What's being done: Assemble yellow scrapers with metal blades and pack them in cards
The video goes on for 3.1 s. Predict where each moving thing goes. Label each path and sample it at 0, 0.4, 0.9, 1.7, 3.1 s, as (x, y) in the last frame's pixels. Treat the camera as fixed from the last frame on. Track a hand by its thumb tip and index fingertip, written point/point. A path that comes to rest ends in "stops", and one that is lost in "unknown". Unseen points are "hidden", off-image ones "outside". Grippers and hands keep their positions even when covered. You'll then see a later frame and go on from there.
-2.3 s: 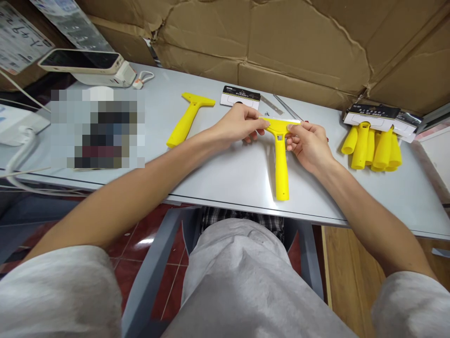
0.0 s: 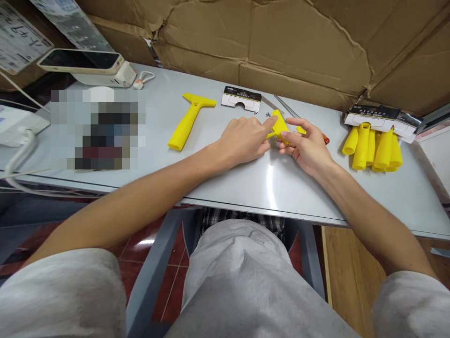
yellow scraper with metal blade: (269, 132) (269, 129) (254, 128) (255, 132) (258, 135)
left hand: (263, 142)/(273, 119) (259, 138)/(271, 114) (268, 133)/(270, 123) (267, 139)/(270, 128) (270, 145)/(273, 136)
right hand: (279, 134)/(287, 121) (285, 120)/(286, 120) (289, 138)/(287, 135) (292, 145)/(289, 146) (284, 128)/(288, 108)

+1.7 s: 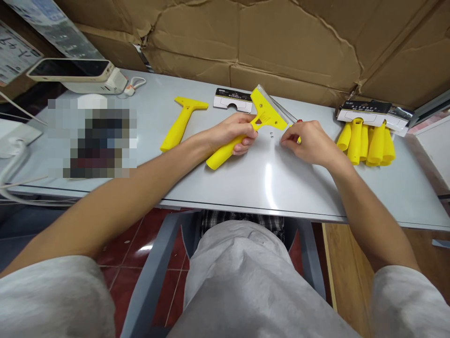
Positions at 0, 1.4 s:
right hand: (285, 144)/(283, 144) (274, 127)/(279, 107)

